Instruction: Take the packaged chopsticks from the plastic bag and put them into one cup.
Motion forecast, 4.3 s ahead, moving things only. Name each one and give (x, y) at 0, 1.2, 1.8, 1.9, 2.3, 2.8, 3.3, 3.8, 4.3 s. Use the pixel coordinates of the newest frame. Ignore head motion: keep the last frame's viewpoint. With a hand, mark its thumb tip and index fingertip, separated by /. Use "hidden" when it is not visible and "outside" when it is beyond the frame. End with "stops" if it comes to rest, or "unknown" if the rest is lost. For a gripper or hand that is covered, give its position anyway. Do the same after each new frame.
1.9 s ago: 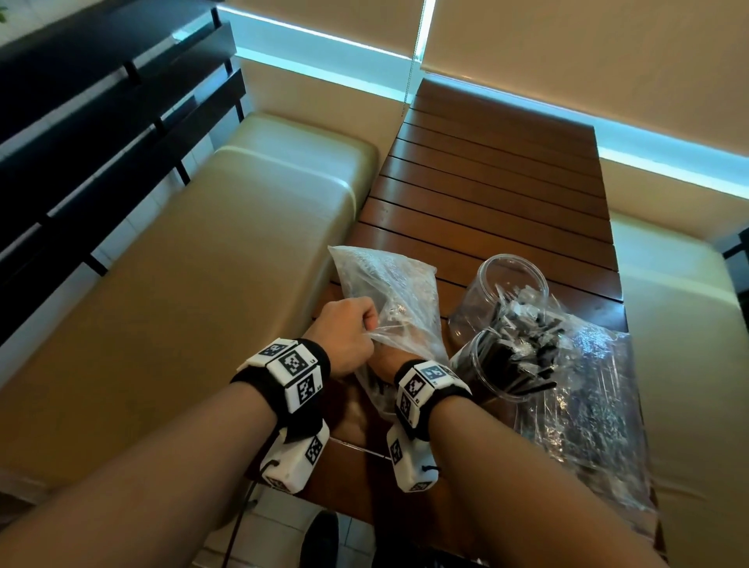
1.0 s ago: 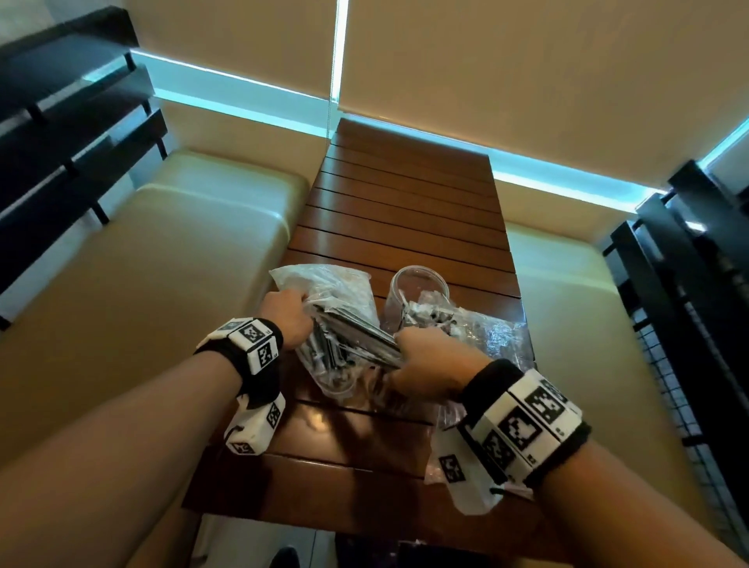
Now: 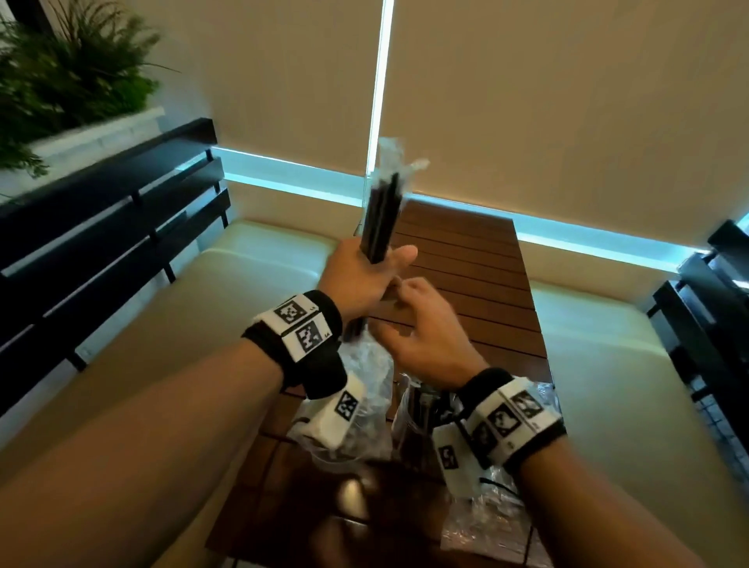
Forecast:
translucent white plastic bag: (357, 392) (357, 392) (357, 392) (357, 392) (357, 392) (357, 392) (357, 392) (357, 392) (328, 388)
bundle of wrapped black chopsticks: (374, 240) (435, 321) (435, 356) (442, 351) (442, 383) hidden hidden hidden hidden
left hand: (414, 241)/(397, 266) (476, 322)/(447, 342) (472, 376)/(446, 346) (483, 366)/(443, 300) (462, 378)/(447, 349) (475, 389)/(460, 348) (482, 356)/(470, 327) (324, 458)/(329, 386) (331, 389)/(332, 377)
right hand: (369, 322)/(373, 295) (404, 418)/(435, 375) (411, 417)/(434, 383) (408, 417)/(438, 381) (410, 419)/(432, 385) (417, 410)/(417, 396) (416, 396)/(448, 349) (344, 391)/(351, 402) (314, 423)/(333, 400)

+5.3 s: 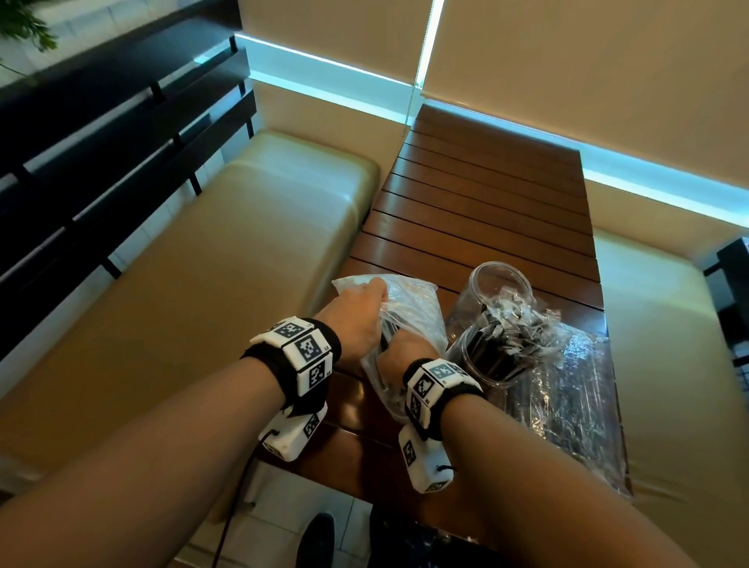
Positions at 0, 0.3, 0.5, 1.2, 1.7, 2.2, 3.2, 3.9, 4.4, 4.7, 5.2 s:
translucent white plastic bag: (400, 324) (406, 324) (408, 326) (406, 328) (401, 329) (403, 316) (468, 340) stops
bundle of wrapped black chopsticks: (390, 333) (397, 330) (397, 333) (398, 333) (397, 335) (439, 317) (486, 234) (469, 217) (510, 234) (520, 239) (513, 255)
left hand: (375, 311)/(384, 303) (381, 308)/(389, 296) (383, 311)/(388, 298) (382, 316)/(387, 298) (374, 315)/(382, 299) (373, 286)/(379, 268) (510, 285)/(502, 286) (501, 210)/(495, 222) (529, 256)/(530, 258) (518, 245)/(530, 258) (565, 254)/(532, 266)
right hand: (381, 354)/(392, 353) (379, 352)/(397, 353) (382, 353)/(400, 356) (383, 368)/(397, 362) (386, 363)/(403, 362) (477, 342)/(488, 348) (502, 290)/(504, 315) (446, 326)/(474, 318) (569, 112)/(496, 154) (591, 150)/(525, 152) (492, 370)/(565, 298)

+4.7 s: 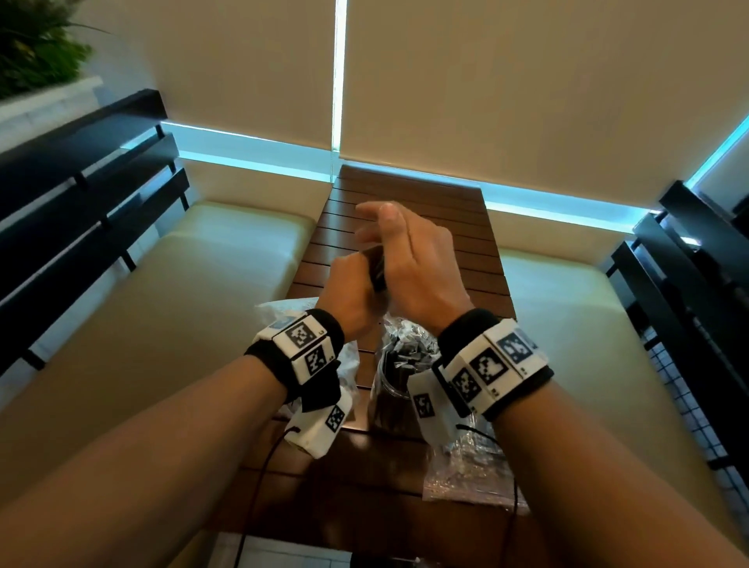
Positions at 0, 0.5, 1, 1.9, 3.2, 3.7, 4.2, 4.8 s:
translucent white plastic bag: (336, 357) (336, 357) (336, 357) (336, 357) (305, 354) (302, 357) (303, 354) (314, 345)
bundle of wrapped black chopsticks: (376, 269) (383, 283) (392, 282) (421, 349) hidden hidden hidden hidden
left hand: (388, 274)/(389, 283) (422, 276)/(398, 289) (424, 269)/(405, 282) (435, 325)/(439, 283) (288, 363)/(307, 339) (289, 366)/(310, 342) (294, 361)/(317, 342) (297, 337)/(312, 318)
right hand: (391, 201)/(360, 206) (389, 383)/(446, 312) (389, 383)/(434, 341) (389, 381)/(413, 348) (315, 413)/(323, 418) (291, 409)/(307, 381) (300, 401)/(305, 393) (341, 369)/(350, 374)

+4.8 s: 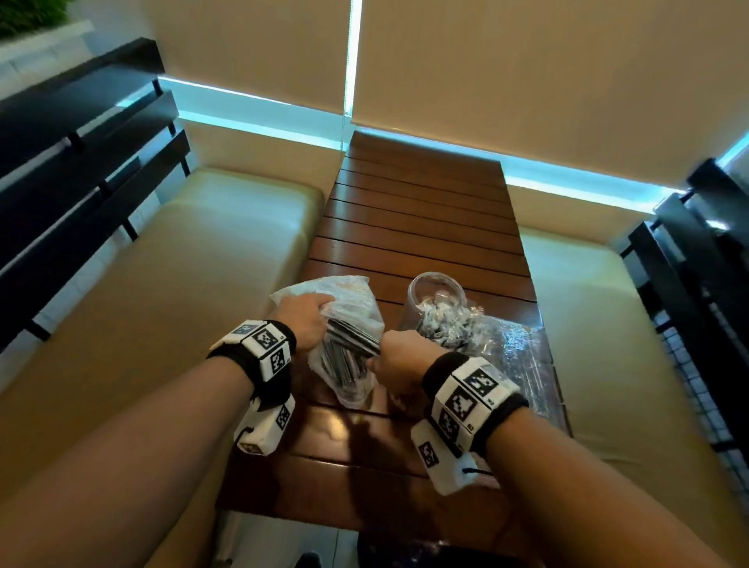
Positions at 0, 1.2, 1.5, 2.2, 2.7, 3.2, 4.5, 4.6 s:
translucent white plastic bag: (343, 331) (391, 347) (391, 347) (391, 347) (391, 347) (391, 347) (332, 350) (335, 349)
bundle of wrapped black chopsticks: (357, 338) (404, 283) (384, 276) (421, 321) hidden hidden hidden hidden
left hand: (320, 320)/(333, 300) (440, 285)/(433, 294) (421, 242)/(410, 278) (448, 297)/(439, 320) (492, 318)/(480, 263) (453, 307)/(428, 261) (324, 347)/(342, 333) (323, 340)/(338, 327)
right hand: (370, 357)/(380, 362) (418, 186)/(388, 197) (432, 300)/(457, 243) (425, 359)/(455, 314) (426, 359)/(453, 320) (439, 338)/(470, 289) (326, 399)/(329, 393) (325, 383)/(329, 380)

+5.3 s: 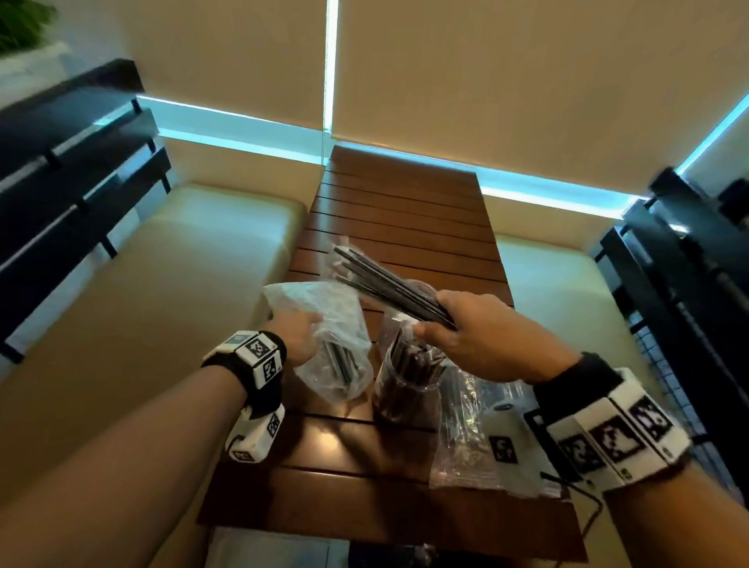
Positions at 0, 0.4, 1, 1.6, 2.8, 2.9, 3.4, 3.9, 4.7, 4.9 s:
translucent white plastic bag: (332, 337) (363, 333) (363, 333) (363, 333) (363, 333) (363, 333) (363, 333) (363, 333) (363, 333) (343, 327)
bundle of wrapped black chopsticks: (396, 290) (344, 245) (388, 266) (384, 263) (393, 283) (395, 288) (390, 279) (402, 313) hidden hidden
left hand: (315, 339)/(320, 315) (389, 225)/(390, 259) (402, 268)/(385, 293) (401, 255)/(395, 284) (423, 259)/(420, 290) (426, 265)/(424, 294) (426, 264)/(412, 288) (436, 304)/(418, 329) (364, 346)/(378, 334) (349, 368)/(341, 324)
right hand: (408, 325)/(425, 328) (360, 312)/(367, 288) (412, 140)/(381, 168) (431, 229)/(410, 197) (403, 367)/(438, 317) (402, 367)/(436, 318) (404, 369)/(437, 316) (419, 354)/(439, 298) (396, 319)/(395, 307) (388, 335)/(397, 304)

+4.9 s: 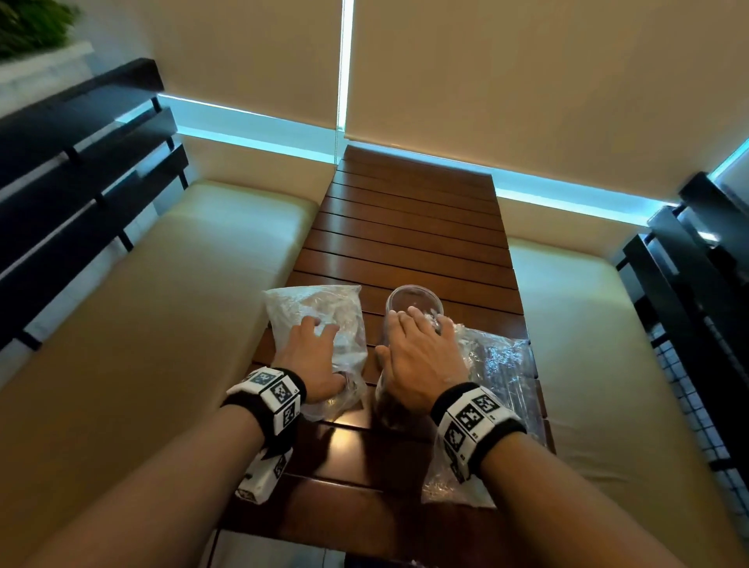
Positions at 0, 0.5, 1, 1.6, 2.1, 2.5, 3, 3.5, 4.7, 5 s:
translucent white plastic bag: (318, 340) (316, 342) (314, 339) (308, 354) (320, 331) (343, 337) (338, 362) stops
bundle of wrapped black chopsticks: hidden hidden hidden (312, 359) (325, 335) (399, 284) (374, 239) (402, 218) (382, 297) (402, 329)
left hand: (342, 375)/(337, 328) (308, 348)/(316, 326) (281, 342)/(302, 337) (283, 330)/(309, 319) (302, 311)/(315, 297) (313, 315)/(318, 303) (388, 208)/(396, 229) (410, 223)/(414, 214) (400, 263)/(403, 302) (427, 311)/(420, 332)
right hand: (381, 344)/(393, 311) (351, 351)/(360, 327) (318, 383)/(325, 349) (312, 391)/(316, 362) (341, 364)/(340, 347) (416, 307)/(427, 310) (383, 291)/(391, 304) (466, 134)/(439, 120) (399, 376)/(432, 322) (397, 372)/(429, 323)

